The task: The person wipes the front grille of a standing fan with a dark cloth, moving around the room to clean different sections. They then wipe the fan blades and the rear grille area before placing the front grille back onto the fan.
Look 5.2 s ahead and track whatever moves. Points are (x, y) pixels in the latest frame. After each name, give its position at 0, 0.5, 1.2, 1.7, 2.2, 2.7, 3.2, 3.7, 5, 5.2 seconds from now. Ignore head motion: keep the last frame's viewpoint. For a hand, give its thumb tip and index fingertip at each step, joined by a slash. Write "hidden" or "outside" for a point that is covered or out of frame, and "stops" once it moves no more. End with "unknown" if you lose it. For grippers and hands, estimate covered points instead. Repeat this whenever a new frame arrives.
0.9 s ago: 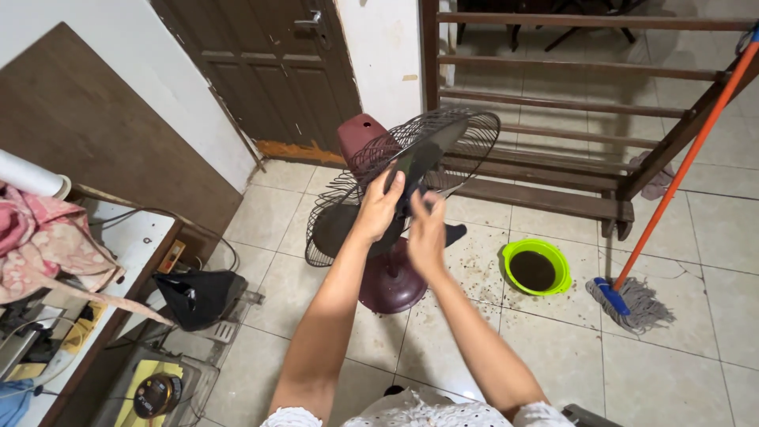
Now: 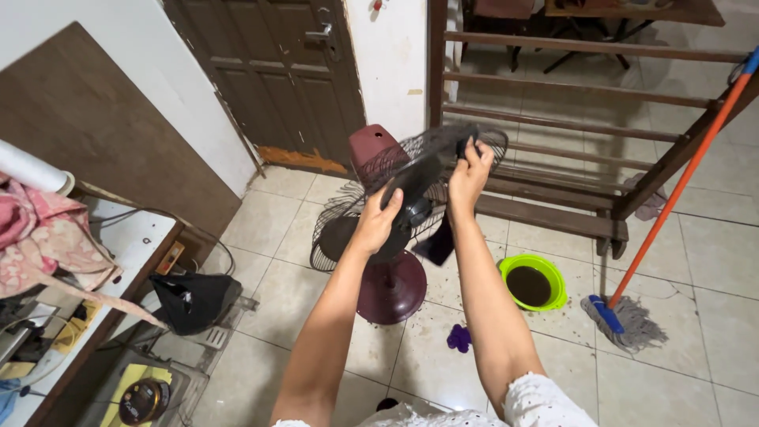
maroon standing fan: (403, 202) (402, 203) (396, 202) (398, 201) (396, 202) (392, 200) (378, 198) (361, 186) (372, 185) (376, 187)
dark cloth: (458, 178) (450, 186) (407, 242) (455, 241) (423, 238) (429, 238) (455, 214) (390, 239) (434, 218) (433, 221)
left hand: (400, 189)/(405, 176) (399, 189)/(404, 177) (391, 195)/(392, 181) (388, 193)/(395, 181) (389, 196)/(394, 186) (386, 211)/(387, 201) (414, 216)/(409, 183) (421, 227)/(413, 182) (400, 215)/(400, 193) (400, 233)/(389, 202)
right hand: (461, 162)/(461, 139) (451, 176)/(442, 153) (408, 257)/(394, 235) (442, 237)/(432, 218) (427, 246)/(411, 228) (432, 232)/(421, 210) (446, 221)/(448, 208) (426, 215)/(441, 184) (424, 223)/(429, 205) (424, 223)/(429, 201)

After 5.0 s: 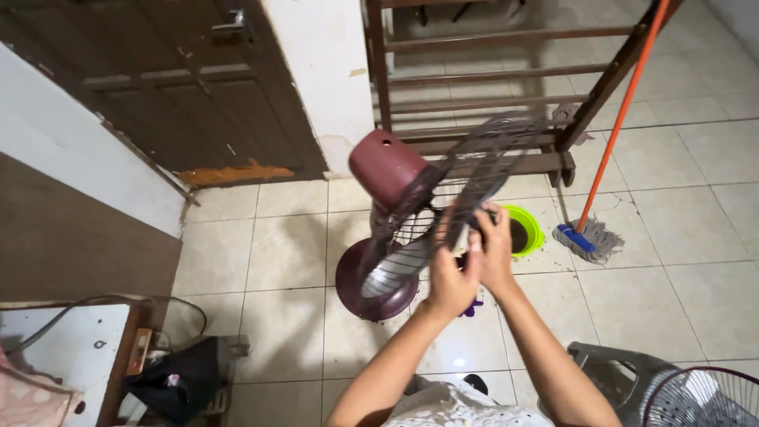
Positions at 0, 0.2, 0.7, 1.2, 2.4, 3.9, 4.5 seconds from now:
maroon standing fan: (427, 213) (426, 214) (426, 216) (422, 216) (418, 213) (453, 222) (453, 222)
dark cloth: (484, 223) (487, 228) (487, 233) (527, 207) (516, 253) (532, 251) (515, 232)
left hand: (476, 240)/(463, 214) (477, 259)/(450, 227) (459, 239)/(455, 218) (443, 254)/(444, 248) (438, 263)/(431, 250) (507, 287)/(512, 273) (467, 301)/(463, 285)
right hand: (473, 231)/(473, 210) (477, 232)/(476, 207) (484, 228)/(479, 212) (525, 209)/(525, 192) (513, 236)/(510, 229) (534, 240)/(522, 231) (518, 231)/(513, 208)

